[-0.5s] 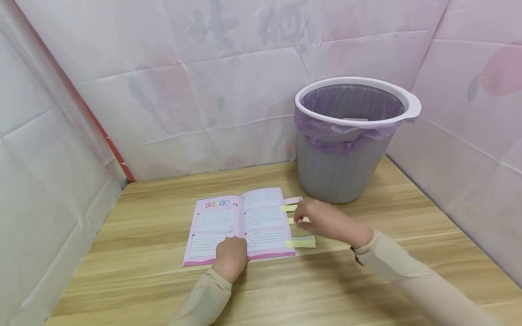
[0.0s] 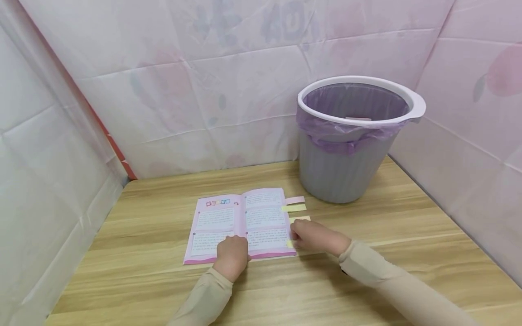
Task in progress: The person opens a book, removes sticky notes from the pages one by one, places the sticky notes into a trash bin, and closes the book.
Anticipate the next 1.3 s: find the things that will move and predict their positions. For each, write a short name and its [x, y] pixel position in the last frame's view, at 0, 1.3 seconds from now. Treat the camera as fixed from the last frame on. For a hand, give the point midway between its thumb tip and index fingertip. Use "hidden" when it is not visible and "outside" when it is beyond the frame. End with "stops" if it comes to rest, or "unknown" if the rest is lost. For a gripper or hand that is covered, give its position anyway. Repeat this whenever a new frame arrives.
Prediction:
yellow sticky tab: [291, 244] [331, 133]
right hand: [306, 245] [340, 149]

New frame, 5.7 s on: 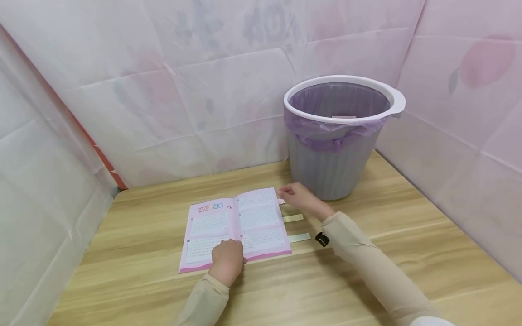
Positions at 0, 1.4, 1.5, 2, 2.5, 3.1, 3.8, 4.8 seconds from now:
pale green square sticky note: hidden hidden hidden [256, 218] [256, 218] [248, 219] [258, 206] hidden

